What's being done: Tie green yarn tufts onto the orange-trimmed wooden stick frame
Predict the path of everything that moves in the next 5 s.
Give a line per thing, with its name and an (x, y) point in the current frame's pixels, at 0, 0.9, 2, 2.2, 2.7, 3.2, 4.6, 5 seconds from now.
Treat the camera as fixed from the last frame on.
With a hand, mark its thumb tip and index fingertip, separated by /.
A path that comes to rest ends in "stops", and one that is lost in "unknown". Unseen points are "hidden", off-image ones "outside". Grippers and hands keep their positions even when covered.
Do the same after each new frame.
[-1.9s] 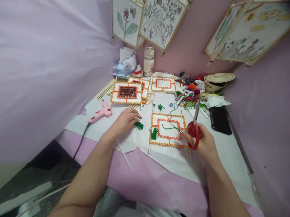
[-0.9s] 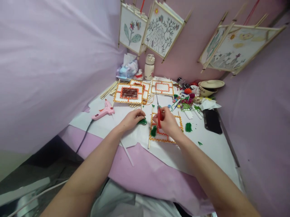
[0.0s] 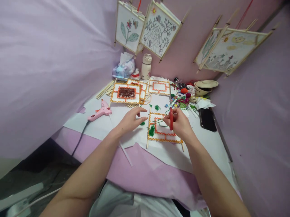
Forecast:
red-handled scissors: (171, 115) (176, 124) (179, 121) (180, 121) (183, 120) (183, 120) (173, 129) (173, 126)
short green yarn strand: (159, 121) (163, 134) (166, 135) (166, 134) (167, 132) (166, 126) (152, 114) (155, 113)
left hand: (148, 118)/(148, 112) (169, 128)/(167, 134) (169, 135)/(170, 138) (170, 135)/(170, 138) (169, 131)/(168, 135) (169, 127)/(167, 130) (153, 114)/(154, 116) (158, 114)/(157, 117)
right hand: (165, 119)/(169, 115) (170, 131)/(173, 126) (170, 127)/(175, 123) (170, 127)/(176, 122) (172, 126)/(177, 122) (172, 124)/(178, 120) (174, 129)/(166, 136) (173, 128)/(177, 128)

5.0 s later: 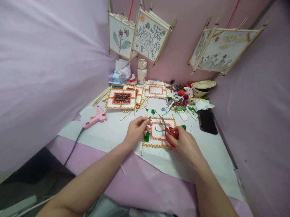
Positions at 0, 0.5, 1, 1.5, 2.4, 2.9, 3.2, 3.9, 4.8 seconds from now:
red-handled scissors: (168, 131) (161, 133) stops
short green yarn strand: (150, 118) (157, 126) (162, 130) (164, 130) (163, 130) (158, 130) stops
left hand: (151, 120)/(151, 122) (158, 127)/(157, 130) (159, 132)/(160, 134) (161, 133)/(162, 128) (160, 133)/(159, 132) (159, 131)/(157, 130) (161, 132)/(159, 131) (160, 130)/(157, 130) (161, 133)/(159, 133)
right hand: (169, 134)/(173, 133) (164, 131)/(165, 131) (172, 127)/(172, 129) (171, 126)/(171, 129) (168, 128)/(169, 130) (160, 134)/(160, 135) stops

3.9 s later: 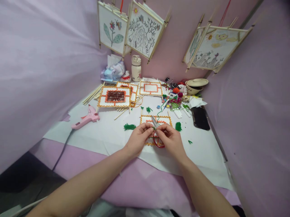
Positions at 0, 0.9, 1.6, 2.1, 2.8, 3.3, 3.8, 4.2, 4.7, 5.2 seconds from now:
left hand: (156, 128)/(153, 128) (157, 131)/(155, 131) (154, 131)/(154, 132) (156, 130)/(155, 132) (156, 131)/(155, 132) (155, 129)/(152, 126) (159, 137)/(158, 130) (157, 134)/(157, 134) (154, 132)/(156, 128) (153, 131)/(156, 126)
right hand: (157, 130)/(157, 132) (157, 131)/(156, 132) (159, 130)/(158, 130) (159, 131)/(159, 132) (159, 132)/(158, 136) (160, 130)/(161, 132) (159, 131)/(160, 134) (158, 131)/(159, 134) (160, 129)/(161, 132) (162, 127)/(163, 130)

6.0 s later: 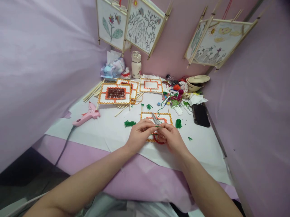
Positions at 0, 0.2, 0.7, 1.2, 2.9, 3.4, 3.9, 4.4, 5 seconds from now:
short green yarn strand: (158, 126) (159, 127) (156, 125) (156, 128) (150, 105) stops
left hand: (157, 128)/(157, 129) (158, 128)/(158, 130) (155, 126)/(155, 127) (160, 130)/(157, 134) (143, 120)/(145, 122) (147, 124)/(149, 123) (151, 131)/(153, 133) (150, 124)/(150, 124) (153, 126)/(153, 125)
right hand: (157, 129)/(160, 131) (157, 130)/(159, 132) (157, 126)/(157, 129) (158, 130)/(157, 131) (153, 102)/(151, 104) (160, 123)/(164, 124) (161, 132)/(159, 135) (159, 122)/(161, 118) (154, 127)/(155, 121)

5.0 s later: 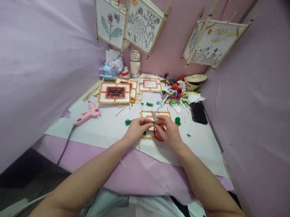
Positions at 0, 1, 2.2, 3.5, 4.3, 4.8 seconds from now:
right hand: (155, 125)/(156, 119) (157, 124)/(157, 118) (158, 124)/(159, 116) (160, 123)/(159, 123) (159, 124)/(158, 127) (160, 122)/(159, 123)

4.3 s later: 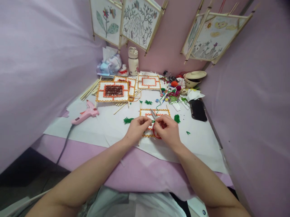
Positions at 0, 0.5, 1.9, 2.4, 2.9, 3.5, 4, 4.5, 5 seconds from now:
left hand: (152, 121)/(152, 123) (151, 120)/(151, 117) (152, 123)/(154, 121) (154, 124)/(153, 122) (151, 123)/(152, 124) (151, 122)/(153, 119) (152, 122)/(153, 123) (152, 119)/(152, 120) (158, 125)/(155, 128)

